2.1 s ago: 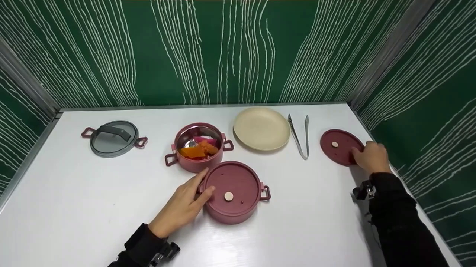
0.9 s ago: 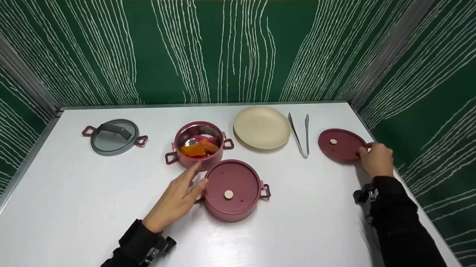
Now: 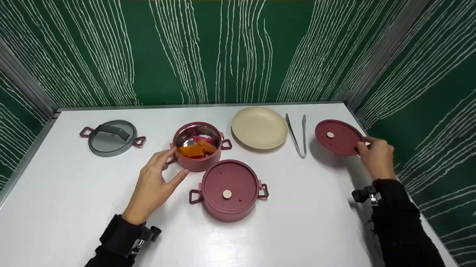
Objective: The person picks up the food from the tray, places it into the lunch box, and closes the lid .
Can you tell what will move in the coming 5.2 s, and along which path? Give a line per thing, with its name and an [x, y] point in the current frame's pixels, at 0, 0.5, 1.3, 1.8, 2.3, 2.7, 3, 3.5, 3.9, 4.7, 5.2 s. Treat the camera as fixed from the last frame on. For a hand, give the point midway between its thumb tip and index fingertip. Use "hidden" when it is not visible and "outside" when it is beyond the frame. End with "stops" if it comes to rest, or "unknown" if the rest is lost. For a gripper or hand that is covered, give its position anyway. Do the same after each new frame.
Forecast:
maroon inner lid with white knob: [339, 137] [324, 127] [279, 120] [246, 118] [220, 120] [206, 129] [200, 135] [198, 139] stops
left hand: [192, 158] [190, 151] [190, 148] [189, 148] stops
right hand: [369, 138] [354, 127] [310, 115] [276, 108] [248, 109] [233, 115] [226, 120] [223, 130] [222, 135] [221, 135] [224, 133]

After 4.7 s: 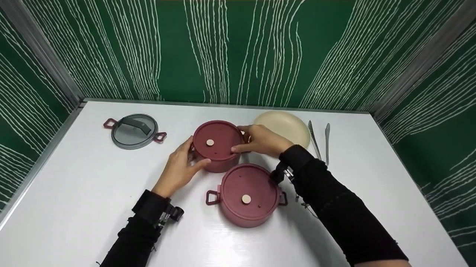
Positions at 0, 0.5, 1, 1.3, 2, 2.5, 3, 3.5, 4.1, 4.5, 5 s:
maroon inner lid with white knob: [218, 140] [219, 141] [219, 141] [219, 140] [218, 141] [218, 140] [219, 140] [218, 140] [220, 130] [228, 129] [242, 135]
maroon steel-lined lunch box tier: [219, 163] [219, 163] [219, 163] [219, 163] [219, 163] [226, 162] [227, 162] [227, 162] [230, 156] [238, 159] [253, 172]
left hand: [212, 146] [210, 144] [213, 139] [214, 139] [215, 140] [215, 140] [217, 147] [217, 146] [220, 137] [227, 137] [239, 143]
right hand: [243, 138] [246, 136] [243, 136] [243, 137] [243, 137] [243, 139] [242, 147] [241, 147] [246, 136] [254, 134] [268, 139]

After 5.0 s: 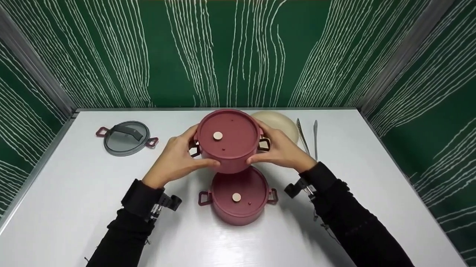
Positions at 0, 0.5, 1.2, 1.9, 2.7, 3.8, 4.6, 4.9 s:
maroon inner lid with white knob: [228, 134] [241, 154] [243, 175] stops
maroon steel-lined lunch box tier: [229, 164] [241, 188] [242, 208] stops
left hand: [226, 142] [239, 161] [242, 180] [239, 183] [222, 187] [223, 188] [223, 176] [221, 155]
right hand: [254, 137] [268, 160] [271, 178] [268, 180] [272, 190] [275, 190] [280, 176] [288, 151]

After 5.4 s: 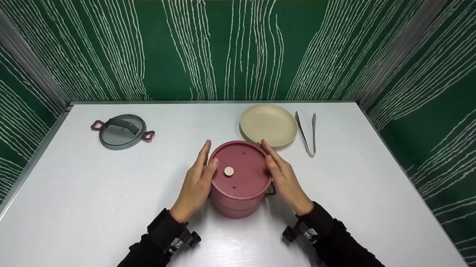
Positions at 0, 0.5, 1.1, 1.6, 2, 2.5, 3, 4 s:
left hand: [222, 148] [221, 153] [223, 157] stops
right hand: [274, 147] [274, 153] [279, 159] [278, 157] [275, 155] [277, 158] stops

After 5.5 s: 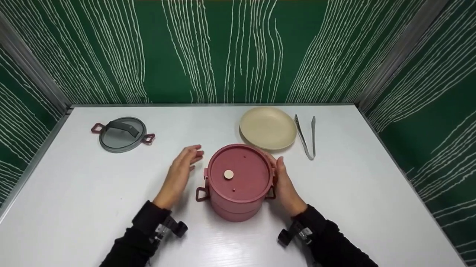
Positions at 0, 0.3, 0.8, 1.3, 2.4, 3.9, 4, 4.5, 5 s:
gray transparent lid with handle and clasps: [123, 134] [123, 134] [123, 134] [121, 134] [124, 138] [141, 149] [143, 149] [164, 145] [193, 146]
left hand: [207, 146] [187, 133] [161, 123] [142, 127] [134, 128] [143, 142] [146, 142] [168, 138] [197, 137]
right hand: [278, 151] [281, 147] [286, 143] stops

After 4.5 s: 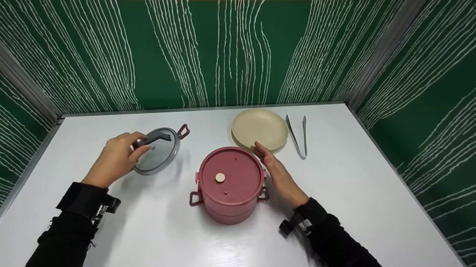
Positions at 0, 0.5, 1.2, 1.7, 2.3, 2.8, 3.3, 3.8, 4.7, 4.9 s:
gray transparent lid with handle and clasps: [155, 151] [183, 150] [219, 163] [235, 172] stops
left hand: [159, 143] [187, 141] [225, 151] [245, 162] [244, 164] [244, 163] [235, 155] [209, 167] stops
right hand: [270, 147] [270, 147] [275, 143] [278, 143] [279, 142] [279, 142] [280, 140] [275, 145] [275, 149] [276, 149]

